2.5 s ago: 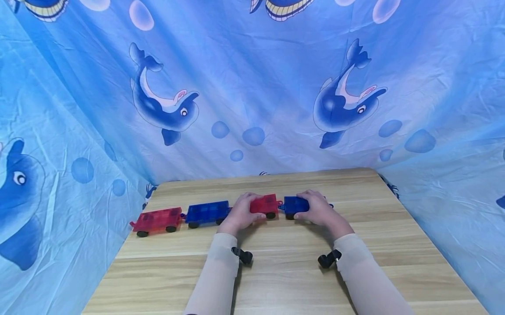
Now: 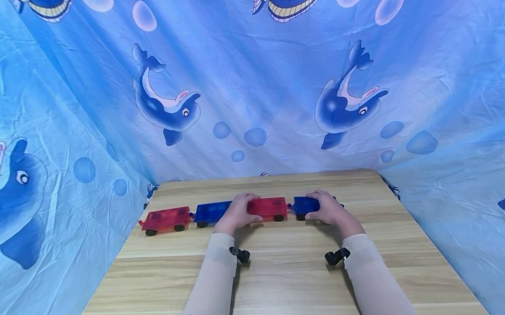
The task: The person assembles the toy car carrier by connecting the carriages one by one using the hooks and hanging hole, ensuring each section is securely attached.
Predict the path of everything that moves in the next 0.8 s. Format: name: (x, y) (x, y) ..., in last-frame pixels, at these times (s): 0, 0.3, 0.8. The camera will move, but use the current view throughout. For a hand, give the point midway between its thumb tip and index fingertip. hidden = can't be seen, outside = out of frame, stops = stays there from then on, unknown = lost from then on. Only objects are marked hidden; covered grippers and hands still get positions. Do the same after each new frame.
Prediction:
red toy carriage: (167, 220) (171, 219) (178, 218)
blue toy carriage: (217, 213) (220, 212) (228, 211)
red toy carriage: (266, 209) (269, 208) (277, 207)
blue toy carriage: (314, 207) (318, 206) (325, 205)
left hand: (257, 209) (248, 210) (238, 211)
right hand: (302, 206) (306, 206) (314, 205)

